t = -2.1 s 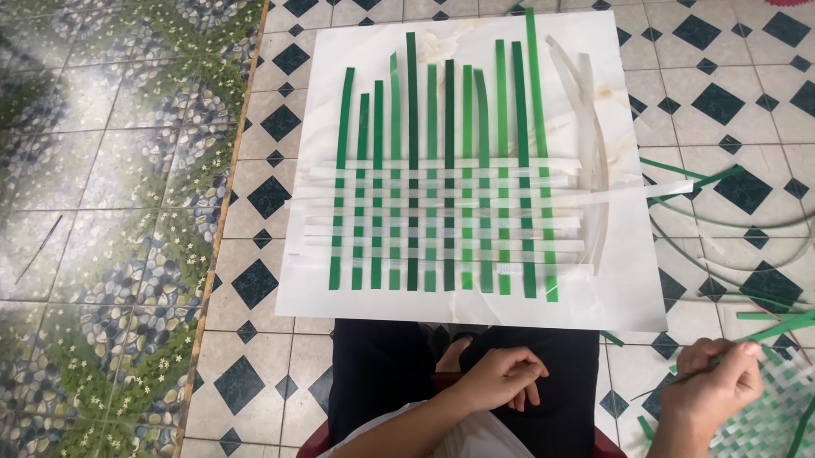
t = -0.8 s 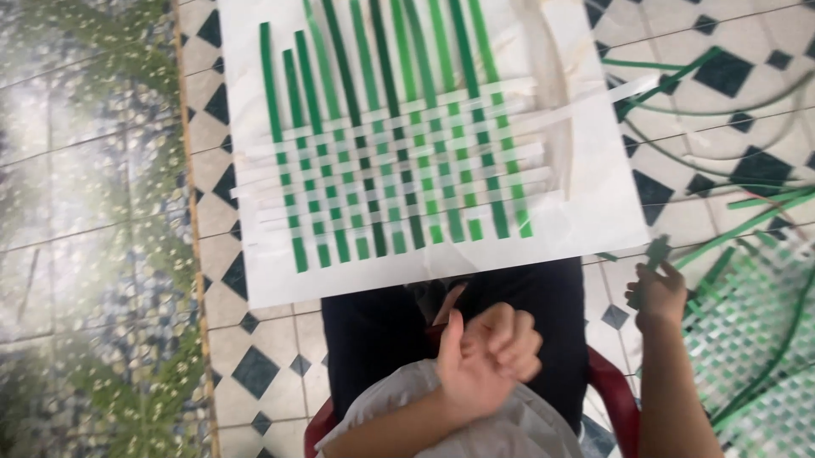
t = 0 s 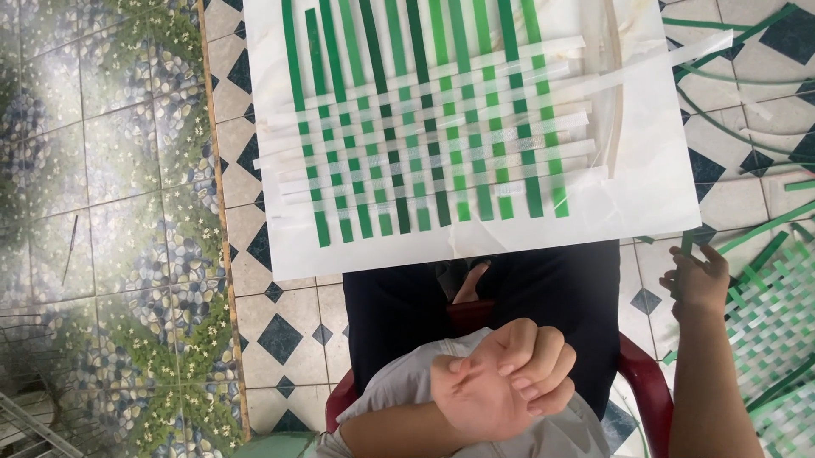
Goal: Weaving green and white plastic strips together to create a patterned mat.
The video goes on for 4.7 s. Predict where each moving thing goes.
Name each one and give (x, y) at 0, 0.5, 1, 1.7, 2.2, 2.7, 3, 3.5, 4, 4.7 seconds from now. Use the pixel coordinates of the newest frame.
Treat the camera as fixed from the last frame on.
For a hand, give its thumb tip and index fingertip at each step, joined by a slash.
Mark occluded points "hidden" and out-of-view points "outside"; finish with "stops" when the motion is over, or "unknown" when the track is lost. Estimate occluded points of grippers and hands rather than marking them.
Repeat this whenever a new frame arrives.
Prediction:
dark green plastic strip: (688, 244) (726, 253) (698, 241) stops
left hand: (473, 364)/(501, 375) (473, 359)/(500, 365) (521, 364)/(532, 391) (478, 285)/(499, 297) (443, 250)/(450, 289) (394, 240)/(423, 288) (334, 286)/(408, 306) (438, 312)/(509, 302) (535, 316)/(550, 297) (532, 327)/(566, 298)
right hand: (680, 260)/(704, 249) (720, 268)/(760, 264) (772, 218)/(769, 212) (750, 233)/(744, 271) outside/(782, 281) (635, 295)/(581, 333) (540, 353)/(512, 337) (548, 301)/(543, 295) (588, 304)/(587, 303) (613, 312)/(604, 317)

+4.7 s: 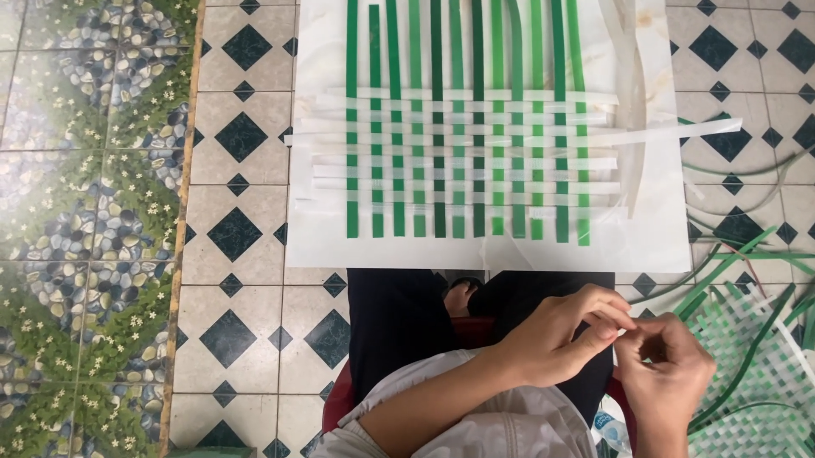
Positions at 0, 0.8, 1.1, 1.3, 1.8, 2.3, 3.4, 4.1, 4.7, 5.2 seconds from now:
left hand: (614, 329)/(624, 308) (607, 326)/(631, 309) (591, 307)/(615, 290) (551, 266)/(590, 272) (607, 308)/(610, 310) (621, 315)/(618, 320) (639, 362)/(668, 334) (645, 380)/(684, 355) (642, 383)/(681, 368) (588, 344)/(610, 358)
right hand: (636, 330)/(630, 334) (645, 335)/(637, 336) (662, 326)/(649, 321) (672, 328)/(661, 351) (636, 323)/(629, 301) (625, 318)/(616, 314) (676, 330)/(665, 322) (684, 345)/(675, 341) (685, 351)/(672, 354) (720, 374)/(691, 389)

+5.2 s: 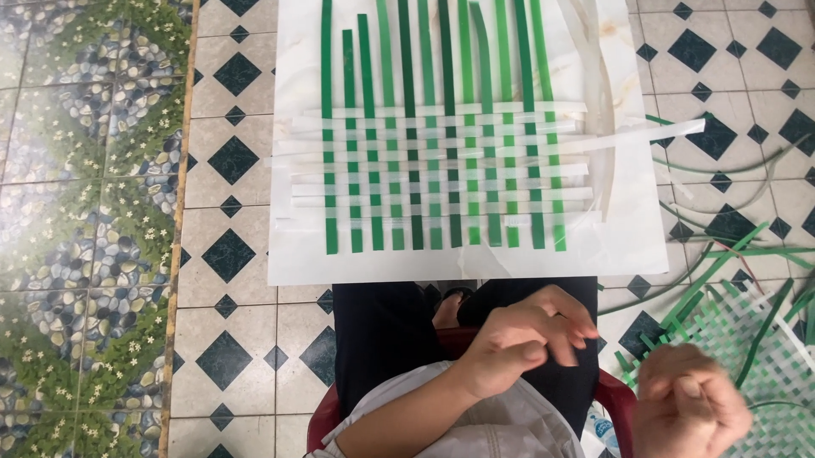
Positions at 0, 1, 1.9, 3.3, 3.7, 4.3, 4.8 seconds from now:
left hand: (547, 353)/(572, 366) (516, 380)/(523, 395) (526, 369)/(531, 386) (451, 245)/(433, 243) (451, 248)/(436, 250) (450, 247)/(440, 249) (442, 233)/(418, 193)
right hand: (686, 377)/(662, 394) (521, 393)/(519, 391) (533, 374)/(519, 382) (637, 271)/(609, 290) (636, 272)/(607, 293) (633, 273)/(604, 293) (612, 247)/(593, 269)

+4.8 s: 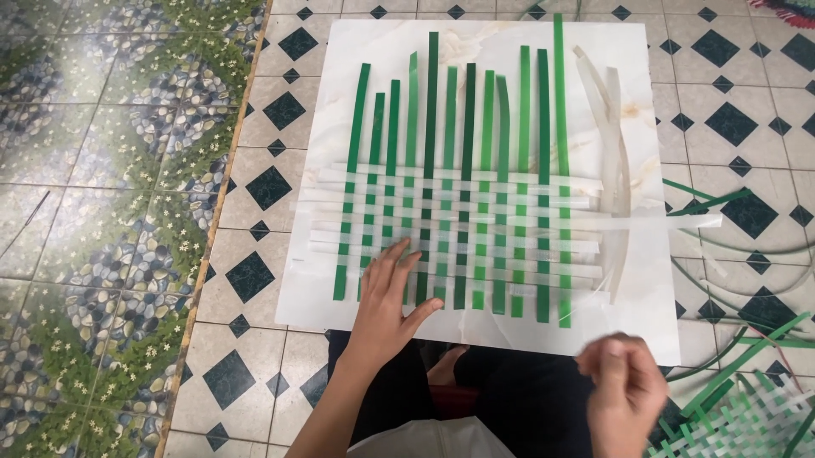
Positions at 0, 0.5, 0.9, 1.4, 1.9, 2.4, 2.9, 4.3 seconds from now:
left hand: (441, 300)/(423, 258) (437, 303)/(421, 263) (434, 300)/(419, 260) (482, 250)/(464, 217) (506, 238)/(495, 198) (502, 233)/(496, 197) stops
right hand: (611, 340)/(591, 360) (541, 292)/(542, 278) (604, 304)/(594, 298) (600, 271)/(599, 258) (584, 213)/(587, 206) (579, 203)/(581, 200) (569, 229)/(562, 236) (600, 263)/(595, 248)

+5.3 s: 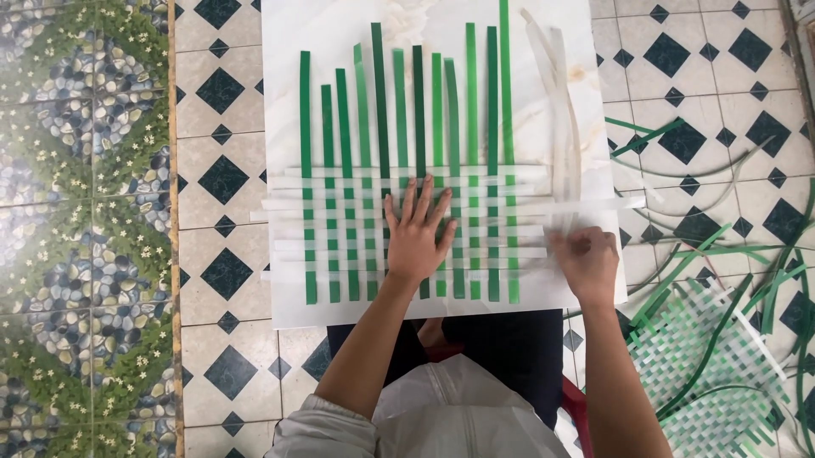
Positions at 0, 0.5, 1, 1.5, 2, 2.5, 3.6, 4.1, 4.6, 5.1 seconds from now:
long translucent white plastic strip: (565, 140) (599, 158) (746, 221) (690, 146) (565, 86) (734, 182) (684, 120) (678, 199) (656, 235) (655, 247)
short translucent white plastic strip: (562, 112) (576, 132) (501, 153) (501, 153) (499, 153) (623, 129) (595, 163) stops
left hand: (454, 219)/(452, 190) (456, 219)/(450, 191) (456, 220)/(449, 192) (455, 220)/(452, 192) (454, 220)/(451, 192) (455, 221)/(450, 193) (456, 221)/(451, 193) (446, 203)/(454, 201) (378, 218)/(399, 236) (384, 220)/(405, 237)
right hand: (557, 237)/(575, 240) (619, 269)/(625, 266) (698, 273)/(707, 272) (566, 230)/(575, 239) (528, 221)/(532, 222) (623, 205)/(628, 237) (604, 213)/(605, 214) (631, 223)/(615, 220) (649, 232)/(619, 263) (651, 237)/(623, 261)

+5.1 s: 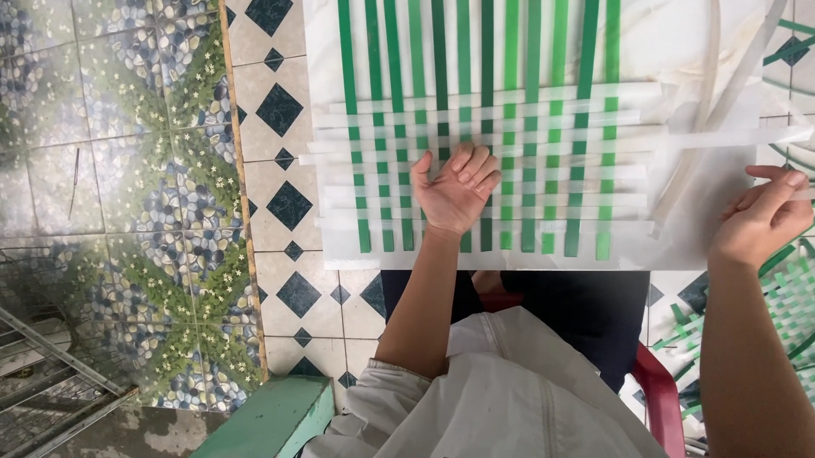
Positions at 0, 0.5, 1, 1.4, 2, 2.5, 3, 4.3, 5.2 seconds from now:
long translucent white plastic strip: (800, 191) (806, 189) outside (556, 265) (603, 320) (767, 85) (757, 34) (737, 41) (762, 31)
left hand: (429, 152)/(452, 173) (430, 153)/(453, 175) (475, 165)/(466, 211) (389, 261)/(467, 190) (537, 322)/(557, 324) (568, 111)/(570, 80) (595, 97)/(594, 45) (585, 85)/(591, 43) (582, 66)/outside
right hand: (798, 177)/(741, 208) (798, 176)/(745, 206) (813, 175)/(792, 182) (731, 281)/(749, 273) (643, 357)/(648, 283) (792, 98)/(802, 119) (686, 47)/(680, 59) (649, 36)/(647, 44) (647, 59)/(654, 39)

